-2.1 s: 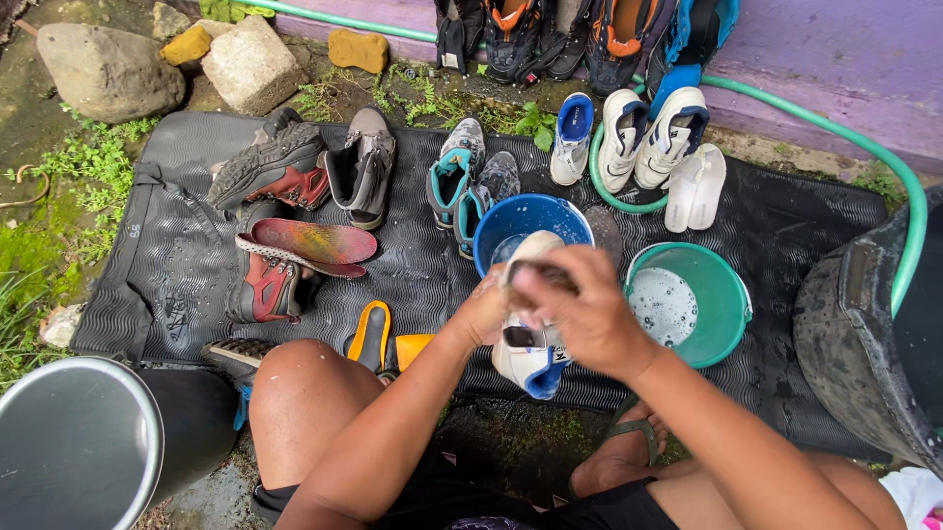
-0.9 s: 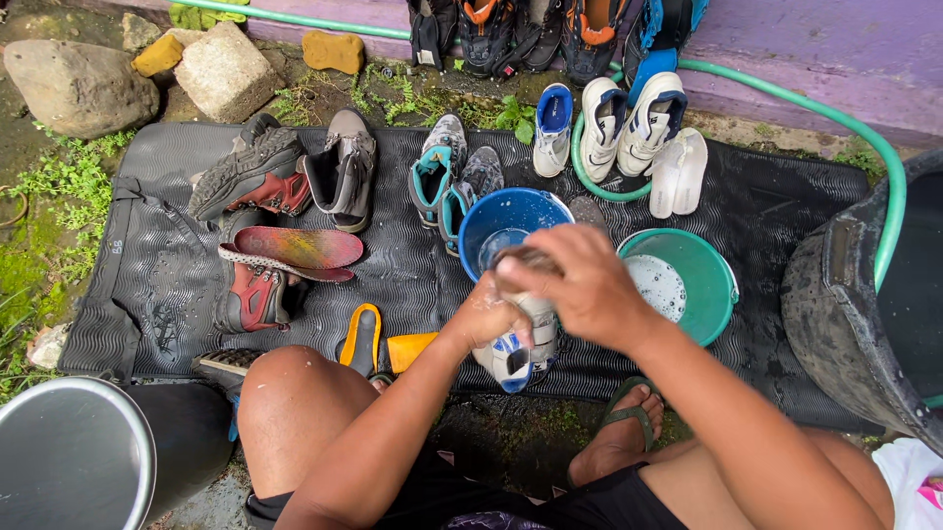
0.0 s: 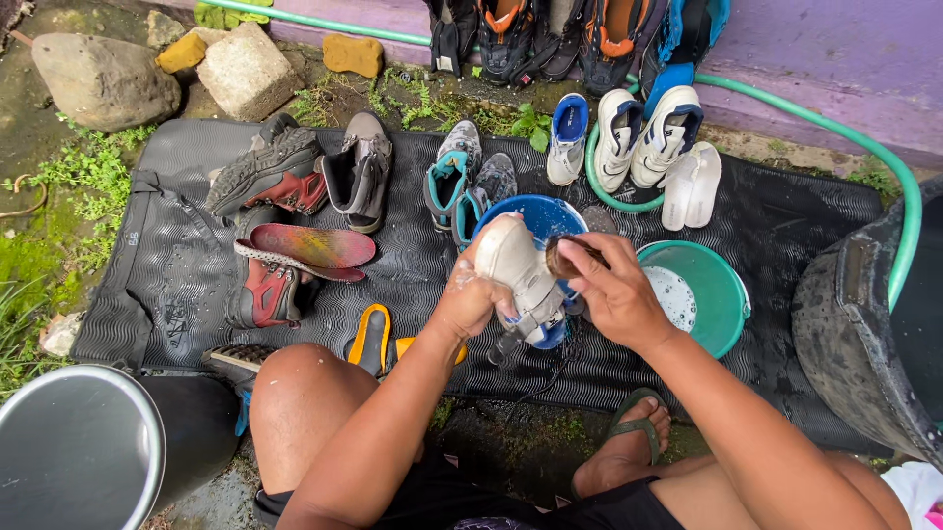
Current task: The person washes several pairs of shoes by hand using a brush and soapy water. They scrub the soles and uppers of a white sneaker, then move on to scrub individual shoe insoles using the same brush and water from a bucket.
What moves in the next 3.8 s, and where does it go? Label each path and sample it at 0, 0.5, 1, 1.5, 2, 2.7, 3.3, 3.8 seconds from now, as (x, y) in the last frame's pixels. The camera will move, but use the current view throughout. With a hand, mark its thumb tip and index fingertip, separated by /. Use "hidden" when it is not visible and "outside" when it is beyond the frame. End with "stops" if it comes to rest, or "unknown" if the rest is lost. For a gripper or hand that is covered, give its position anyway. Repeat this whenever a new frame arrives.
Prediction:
white sneaker with blue logo and strap: (520, 277) (506, 259) (518, 271) (506, 276) (521, 285) (502, 280) (515, 305) (509, 298)
wooden scrub brush: (569, 256) (591, 259) (575, 260) (577, 280) (604, 262) (500, 342) (544, 295) (543, 296)
left hand: (520, 310)/(513, 213) (508, 293)/(489, 202) (509, 318)/(519, 210) (529, 286)/(505, 209) (552, 293)/(510, 213) (520, 233)/(490, 245) (536, 260)/(530, 262) (530, 253)/(522, 258)
right hand: (571, 283)/(562, 247) (603, 258)/(601, 218) (549, 283)/(564, 248) (544, 289)/(569, 261) (574, 252)/(610, 222) (495, 397)/(485, 304) (534, 325)/(530, 258) (533, 323)/(526, 261)

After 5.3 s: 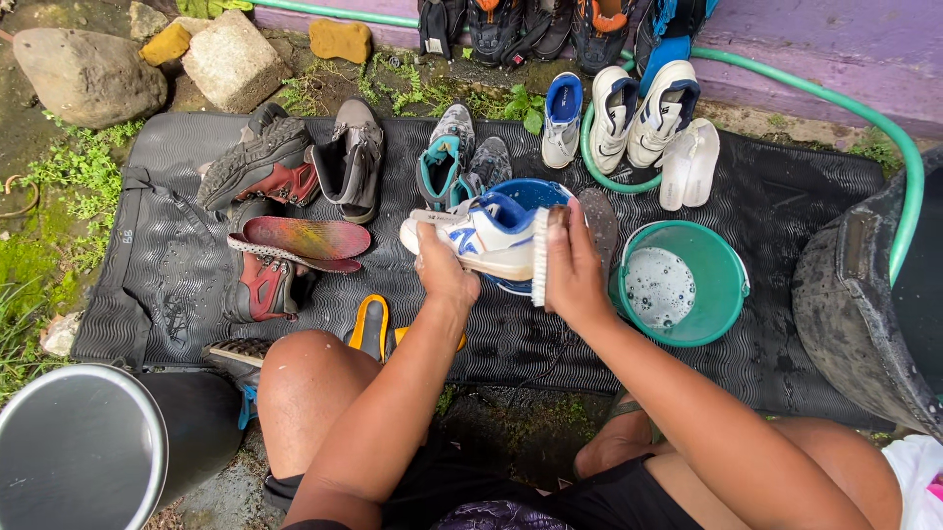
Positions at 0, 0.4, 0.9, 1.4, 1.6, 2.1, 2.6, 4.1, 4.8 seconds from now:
white sneaker with blue logo and strap: (479, 238) (495, 251) (525, 249) (525, 244) (534, 228) (526, 215) (557, 215) (548, 260) (570, 242)
wooden scrub brush: (547, 256) (559, 273) (575, 254) (578, 257) (569, 260) (676, 276) (656, 290) (585, 230) (580, 243)
left hand: (428, 209)/(442, 223) (454, 191)/(469, 206) (520, 258)/(518, 249) (508, 248)/(491, 264) (510, 233)/(521, 253) (531, 244)/(518, 224) (546, 231)/(540, 218) (521, 232)/(519, 255) (560, 280)/(548, 275)
right hand: (555, 233)/(572, 199) (530, 280)/(550, 244) (539, 277)/(589, 224) (538, 277)/(595, 229) (528, 275)/(587, 225) (651, 287)/(689, 261) (640, 280)/(634, 275) (581, 263)/(588, 215) (580, 278)/(591, 226)

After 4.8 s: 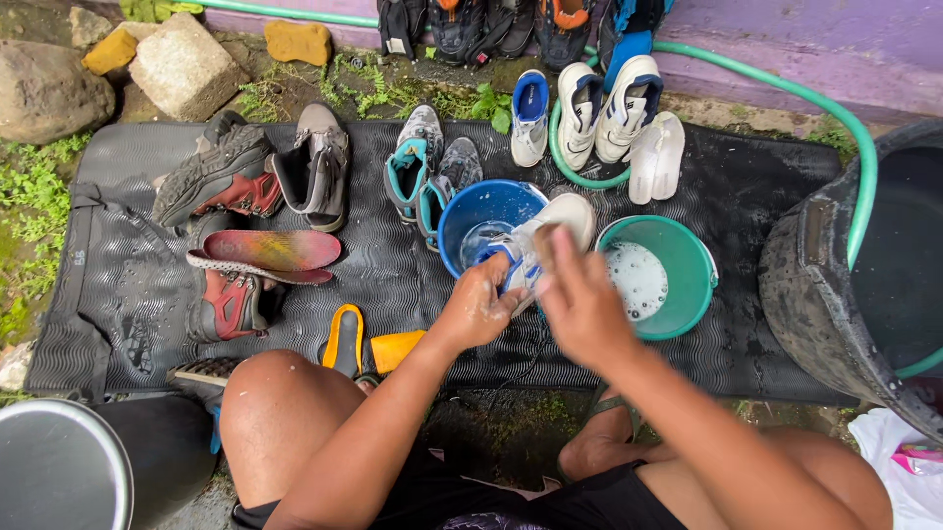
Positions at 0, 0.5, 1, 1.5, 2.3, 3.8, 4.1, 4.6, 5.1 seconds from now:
white sneaker with blue logo and strap: (536, 247) (532, 263) (537, 245) (529, 254) (503, 232) (491, 258) (489, 259) (509, 246) (478, 246)
wooden scrub brush: (547, 247) (574, 236) (531, 282) (569, 251) (551, 253) (553, 227) (545, 257) (544, 213) (552, 240)
left hand: (528, 286)/(516, 281) (515, 301)/(508, 301) (523, 288)/(499, 304) (518, 282)/(510, 283) (499, 250)/(501, 249) (494, 254)/(487, 276) (491, 244)/(495, 256) (538, 298)/(527, 291) (459, 231)/(472, 236)
right hand: (549, 282)/(556, 230) (569, 264)/(580, 211) (529, 303)/(546, 254) (558, 266)/(584, 221) (544, 269)/(574, 230) (542, 241)/(577, 205) (540, 255)/(576, 227) (536, 235)/(553, 183) (536, 254)/(562, 203)

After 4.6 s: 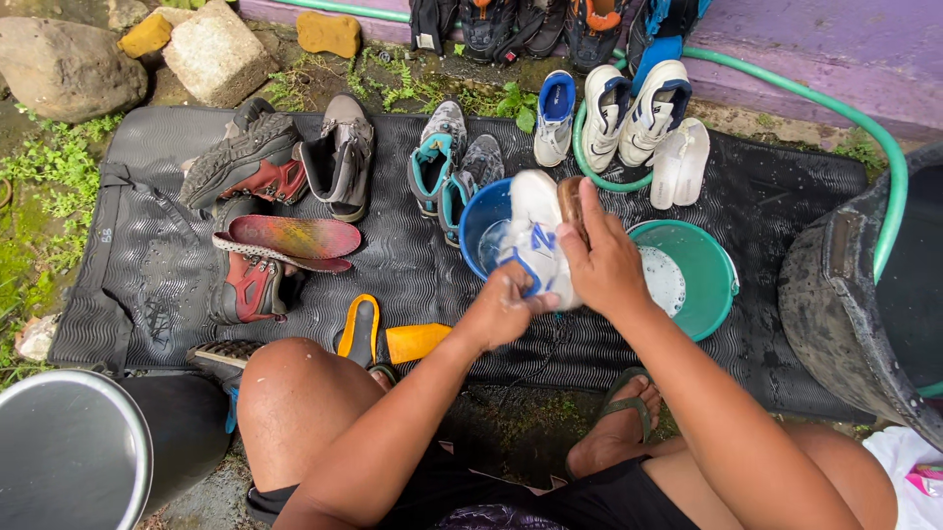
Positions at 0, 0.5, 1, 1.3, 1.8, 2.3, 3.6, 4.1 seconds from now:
white sneaker with blue logo and strap: (538, 240) (506, 239) (493, 230) (509, 234) (508, 241) (552, 267) (491, 281) (430, 304)
wooden scrub brush: (572, 211) (579, 237) (562, 226) (576, 237) (590, 244) (645, 225) (578, 279) (587, 295)
blue bucket: (501, 230) (501, 230) (501, 230) (501, 230) (501, 230) (501, 230) (501, 230) (526, 231)
left hand: (564, 294)/(553, 286) (488, 223)/(500, 229) (543, 258)/(524, 253) (484, 241)/(499, 236) (448, 225)/(473, 213) (500, 288)/(478, 208) (526, 287)/(481, 236) (423, 272)/(424, 273)
right hand: (565, 231)/(585, 180) (565, 250)/(594, 200) (573, 223)/(601, 186) (576, 246)/(601, 205) (613, 223)/(618, 212) (603, 249)/(680, 195) (574, 288)/(593, 267) (541, 269)/(552, 266)

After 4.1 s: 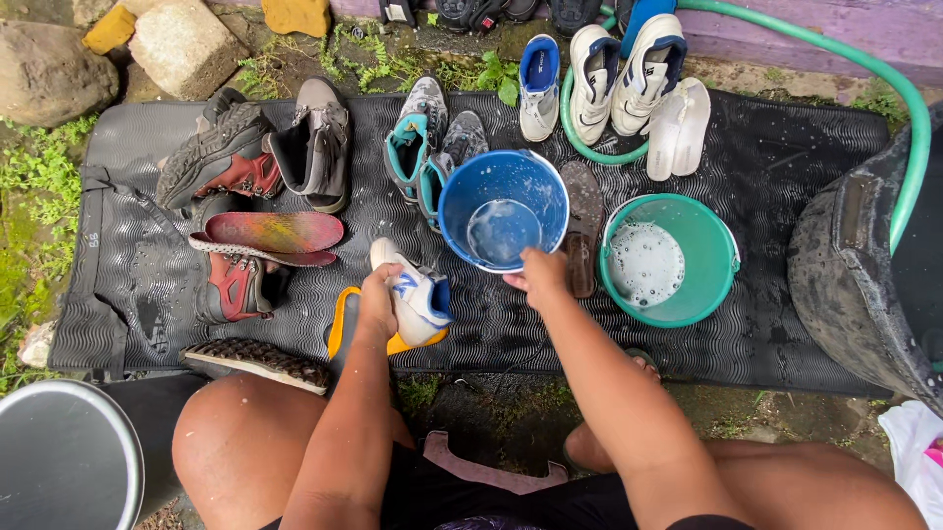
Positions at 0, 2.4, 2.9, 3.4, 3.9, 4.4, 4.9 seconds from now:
white sneaker with blue logo and strap: (411, 291) (501, 254) (465, 251) (442, 277) (465, 258) (364, 236) (476, 180)
blue bucket: (502, 212) (773, 181) (528, 209) (519, 207) (493, 186) (489, 205) (449, 279)
left hand: (401, 260)/(404, 260) (507, 253)/(489, 231) (459, 266)/(428, 243) (457, 268)/(456, 263) (454, 267)/(446, 260) (300, 250)/(332, 231) (419, 161)/(472, 167)
right hand: (525, 249)/(537, 245) (915, 242)/(875, 222) (589, 196)/(586, 182) (575, 202)/(574, 197) (556, 194)/(559, 200) (534, 227)/(547, 215) (471, 249)/(486, 176)

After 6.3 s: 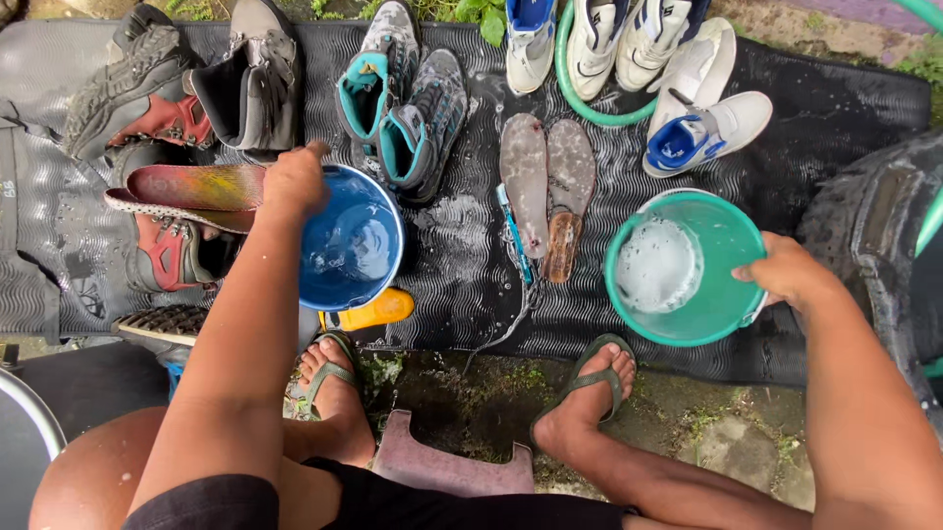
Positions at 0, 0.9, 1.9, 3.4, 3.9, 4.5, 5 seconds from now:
wooden scrub brush: (561, 246) (554, 225) (463, 229) (650, 269) (516, 229) (452, 245) (510, 167)
teal toothbrush: (514, 233) (494, 211) (451, 189) stops
grey-brown insole: (523, 183) (523, 183) (473, 206) (465, 221) (462, 224) (466, 199) (452, 199)
left hand: (308, 178)/(327, 153) (480, 256)/(482, 243) (449, 262)/(449, 262) (460, 257)/(458, 245) (457, 258)/(447, 264) (458, 264)/(449, 270) (454, 256)/(443, 267)
right hand: (735, 269)/(735, 249) (530, 250)/(550, 213) (483, 230)/(498, 196) (633, 267)/(663, 272) (515, 227)/(509, 194) (449, 264)/(440, 235) (499, 180)/(512, 144)

